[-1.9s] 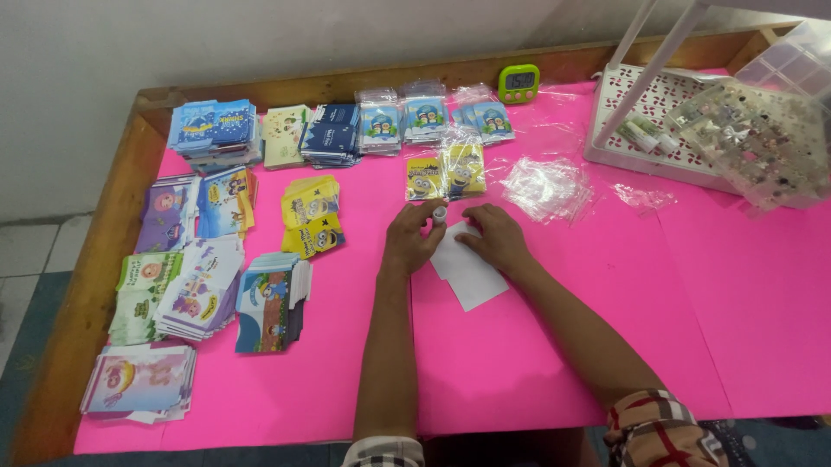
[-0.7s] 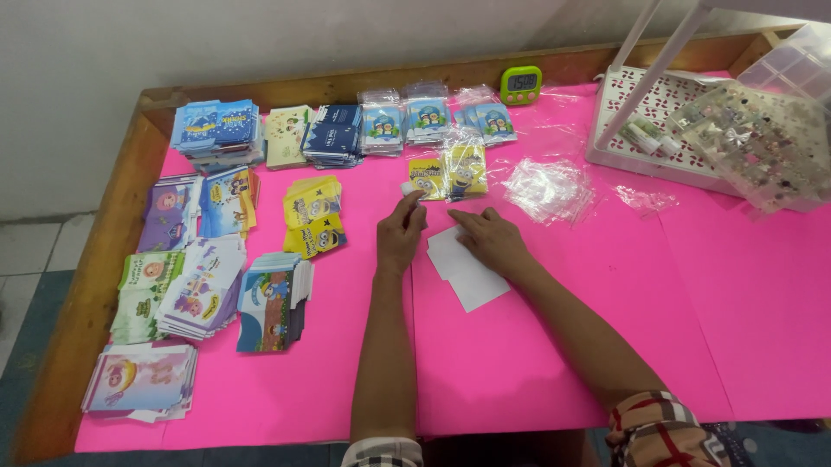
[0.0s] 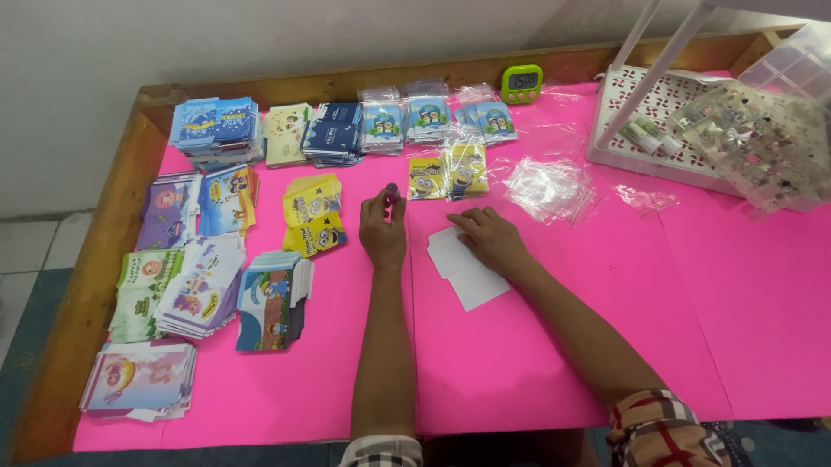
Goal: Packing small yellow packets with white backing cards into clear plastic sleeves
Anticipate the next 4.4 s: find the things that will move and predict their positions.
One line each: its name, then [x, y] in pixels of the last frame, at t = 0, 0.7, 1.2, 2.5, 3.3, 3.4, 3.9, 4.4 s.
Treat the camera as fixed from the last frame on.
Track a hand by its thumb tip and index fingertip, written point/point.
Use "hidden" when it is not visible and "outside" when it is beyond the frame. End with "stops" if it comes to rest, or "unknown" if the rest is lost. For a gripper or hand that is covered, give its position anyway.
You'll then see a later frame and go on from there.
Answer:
left hand: [403, 198]/[392, 191] [396, 212]/[382, 200] [394, 217]/[380, 198] [443, 237]/[418, 238] [436, 233]/[423, 233] [431, 236]/[427, 234] [434, 239]/[434, 233] [438, 239]/[432, 237]
right hand: [462, 235]/[451, 217] [460, 233]/[456, 235] [437, 261]/[450, 245] [452, 244]/[449, 242] [450, 243]/[463, 234] [451, 243]/[459, 228] [456, 238]/[452, 233] [457, 238]/[452, 232]

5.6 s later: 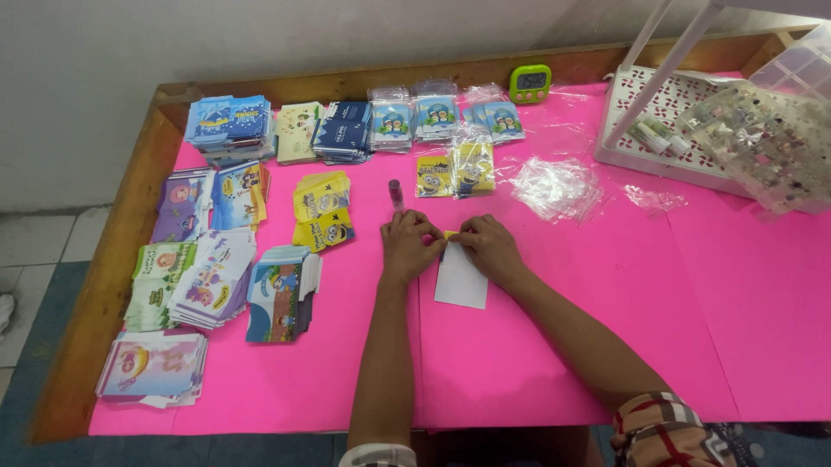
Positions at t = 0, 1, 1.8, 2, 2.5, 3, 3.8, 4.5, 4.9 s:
yellow Minion paper packet with white inside: [462, 270] [463, 271] [461, 268] [461, 267] [463, 269] [467, 255] stops
left hand: [442, 242]/[440, 240] [442, 261]/[436, 248] [437, 262]/[440, 249] [430, 266]/[440, 244] [439, 273]/[446, 251] [447, 258]/[442, 253] [442, 257]/[443, 223] [448, 254]/[446, 224] [439, 244]/[447, 227]
right hand: [463, 240]/[456, 240] [457, 242]/[452, 239] [449, 287]/[448, 238] [449, 282]/[448, 239] [452, 251]/[451, 240] [469, 238]/[451, 233] [465, 236]/[464, 211] [467, 239]/[463, 230] [469, 239]/[455, 225]

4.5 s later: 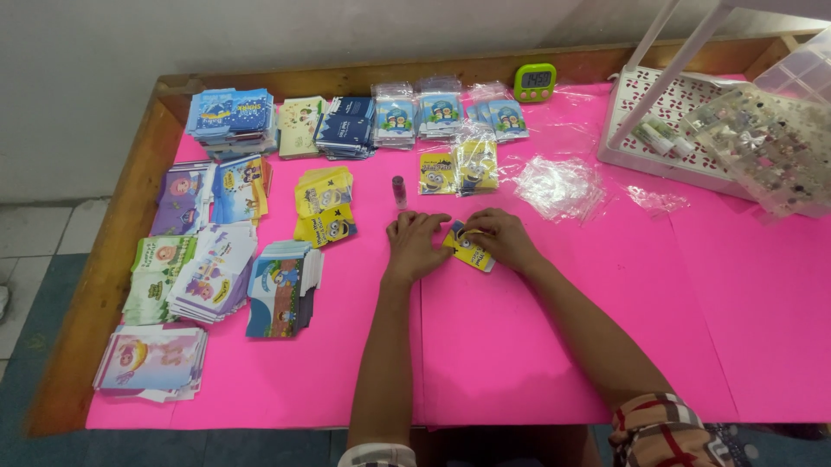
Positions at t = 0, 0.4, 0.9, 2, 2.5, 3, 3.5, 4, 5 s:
left hand: [449, 252]/[448, 221] [440, 242]/[449, 225] [450, 249]/[447, 215] [470, 271]/[462, 212] [464, 249]/[464, 208] [465, 250]/[470, 208] [465, 249]/[463, 204] [466, 248]/[460, 199] [460, 233]/[453, 195]

